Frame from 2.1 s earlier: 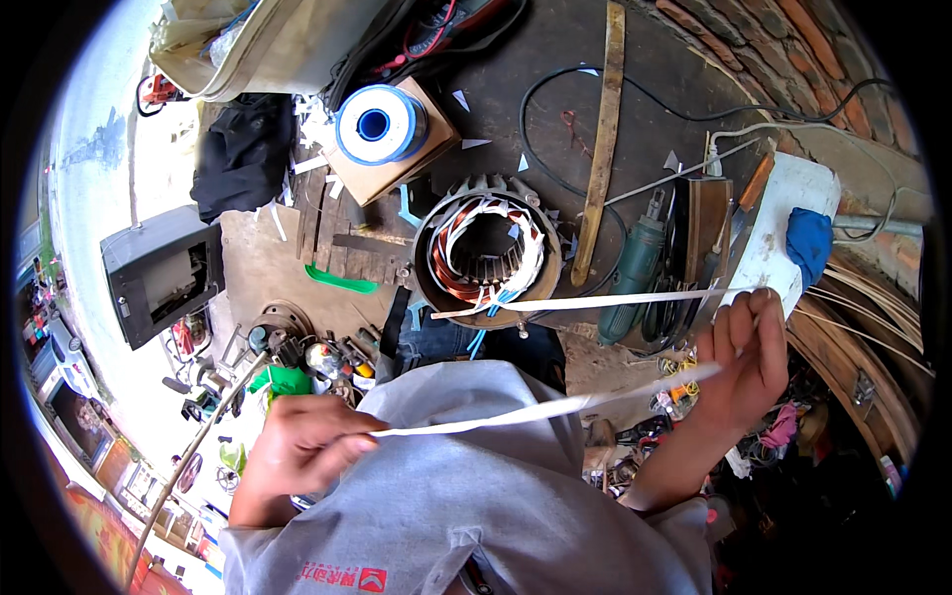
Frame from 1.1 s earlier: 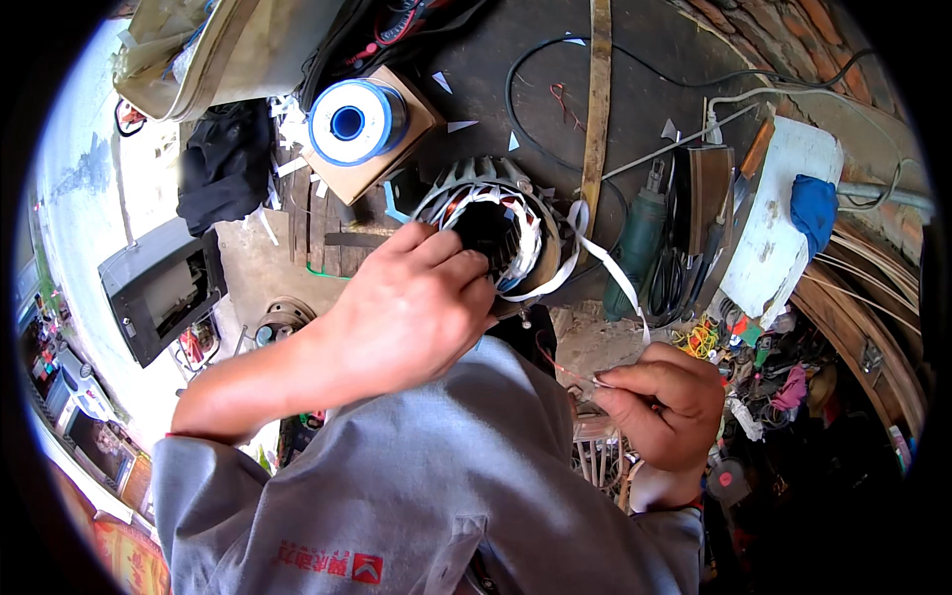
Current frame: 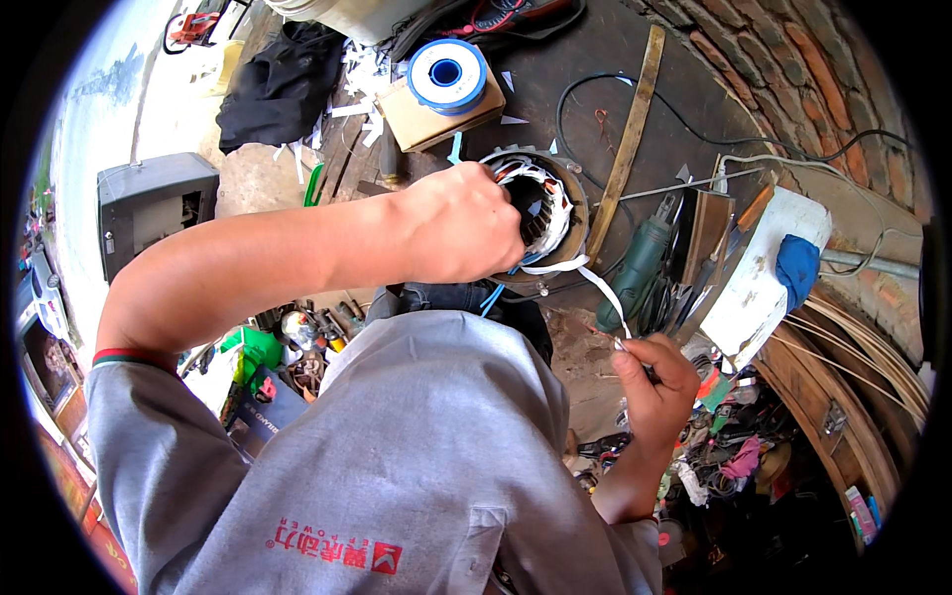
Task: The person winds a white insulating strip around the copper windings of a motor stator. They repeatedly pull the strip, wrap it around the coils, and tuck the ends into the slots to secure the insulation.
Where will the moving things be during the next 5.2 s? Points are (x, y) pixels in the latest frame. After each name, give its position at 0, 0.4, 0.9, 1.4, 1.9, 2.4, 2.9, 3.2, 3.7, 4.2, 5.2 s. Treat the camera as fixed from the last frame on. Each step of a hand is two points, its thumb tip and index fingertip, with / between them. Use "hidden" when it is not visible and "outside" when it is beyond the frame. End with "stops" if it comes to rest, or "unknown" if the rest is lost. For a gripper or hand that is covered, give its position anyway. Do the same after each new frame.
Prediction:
white insulating strip: (592, 278) (591, 245) (579, 259) (579, 259) (579, 259) (579, 259) (579, 259) (579, 259) hidden hidden hidden
flat bamboo stick: (631, 141) (631, 141) (631, 141) (653, 113) (727, 354) (697, 373) (692, 378) (681, 361) (674, 352) (584, 327) (487, 424)
left hand: (477, 247)/(469, 246) (470, 267)/(490, 241) (462, 271)/(490, 247) (486, 272)/(503, 250) (488, 274)/(506, 252) (492, 276)/(505, 255) (492, 277)/(505, 252) (493, 282)/(520, 234) (495, 275)/(520, 226) (502, 276)/(523, 239) (505, 276)/(520, 248)
right hand: (616, 355)/(625, 344) (634, 260)/(647, 247) (647, 229)/(658, 223) (627, 160)/(643, 165) (710, 319)/(734, 308) (594, 300)/(614, 296) (593, 300)/(618, 295) (587, 284)/(606, 277) (516, 278)/(525, 266) (527, 295)/(541, 278) (464, 264)/(497, 296)

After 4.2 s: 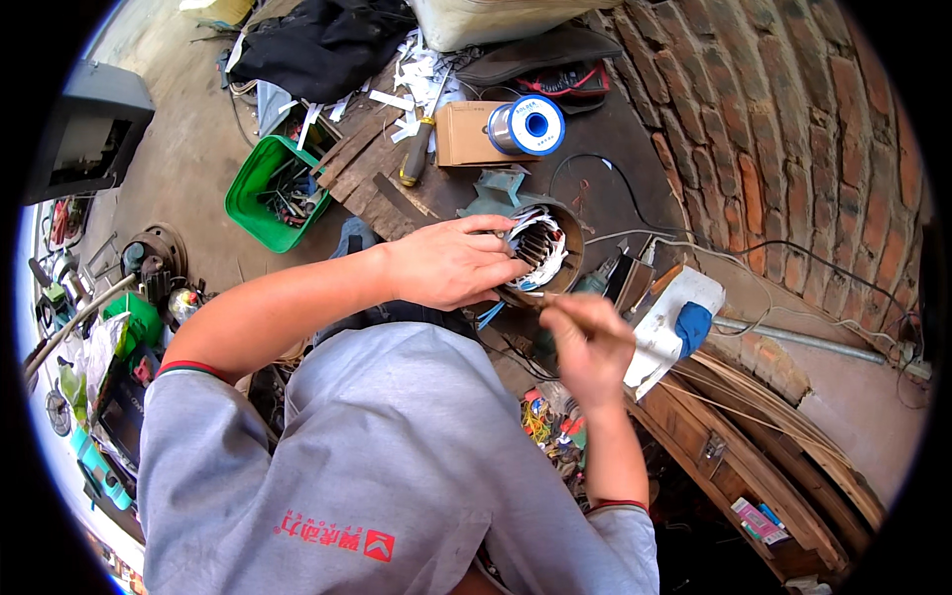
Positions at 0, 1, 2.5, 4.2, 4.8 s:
white insulating strip: hidden hidden (520, 298) (541, 327) (594, 253)
flat bamboo stick: (640, 336) (686, 363) (608, 201) stops
left hand: (491, 299)/(526, 272) (494, 299)/(520, 279) (460, 343)/(481, 314) (497, 383)/(519, 365) (464, 347)/(471, 311)
right hand: (534, 317)/(552, 306) (536, 284)/(535, 314) (536, 315)/(542, 291) (527, 379)/(520, 368) (572, 315)/(574, 317)

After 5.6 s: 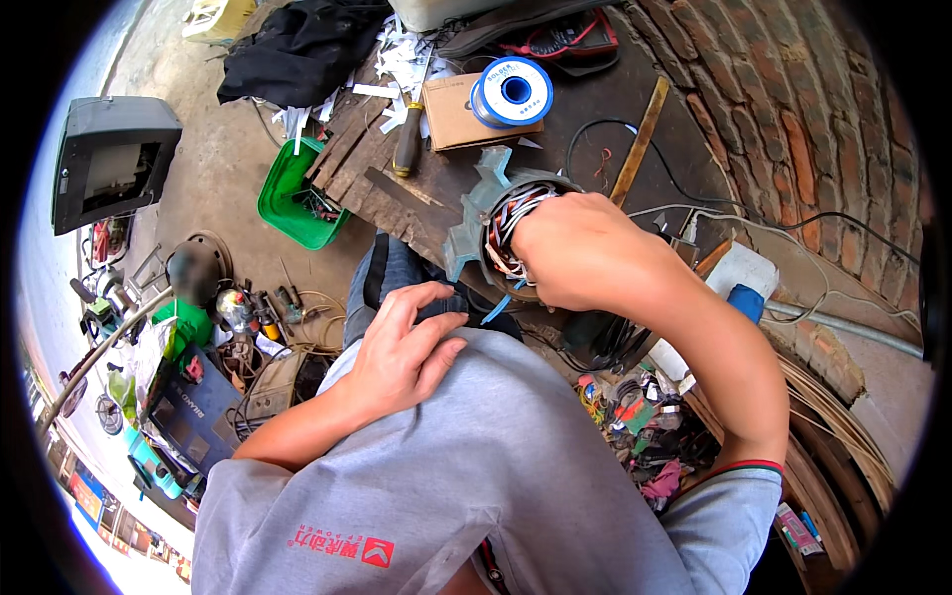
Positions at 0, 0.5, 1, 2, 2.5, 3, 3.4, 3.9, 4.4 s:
white insulating strip: (567, 257) (542, 270) (544, 272) (549, 276) (528, 274) (523, 270) (536, 279) (578, 296) (433, 309)
left hand: (457, 346)/(461, 317) (460, 343)/(463, 315) (458, 338)/(469, 315) (474, 287)/(476, 271) (480, 291)/(481, 265) (478, 259)/(463, 266) (450, 245)/(435, 239) (177, 188)/(161, 200) unknown
right hand: (549, 271)/(544, 264) (552, 278)/(547, 274) (549, 291)/(548, 289) (546, 297)/(541, 287) (548, 284)/(548, 284) (539, 285)/(537, 290) (550, 291)/(544, 269) (380, 301)/(400, 235) (122, 532)/(135, 512)

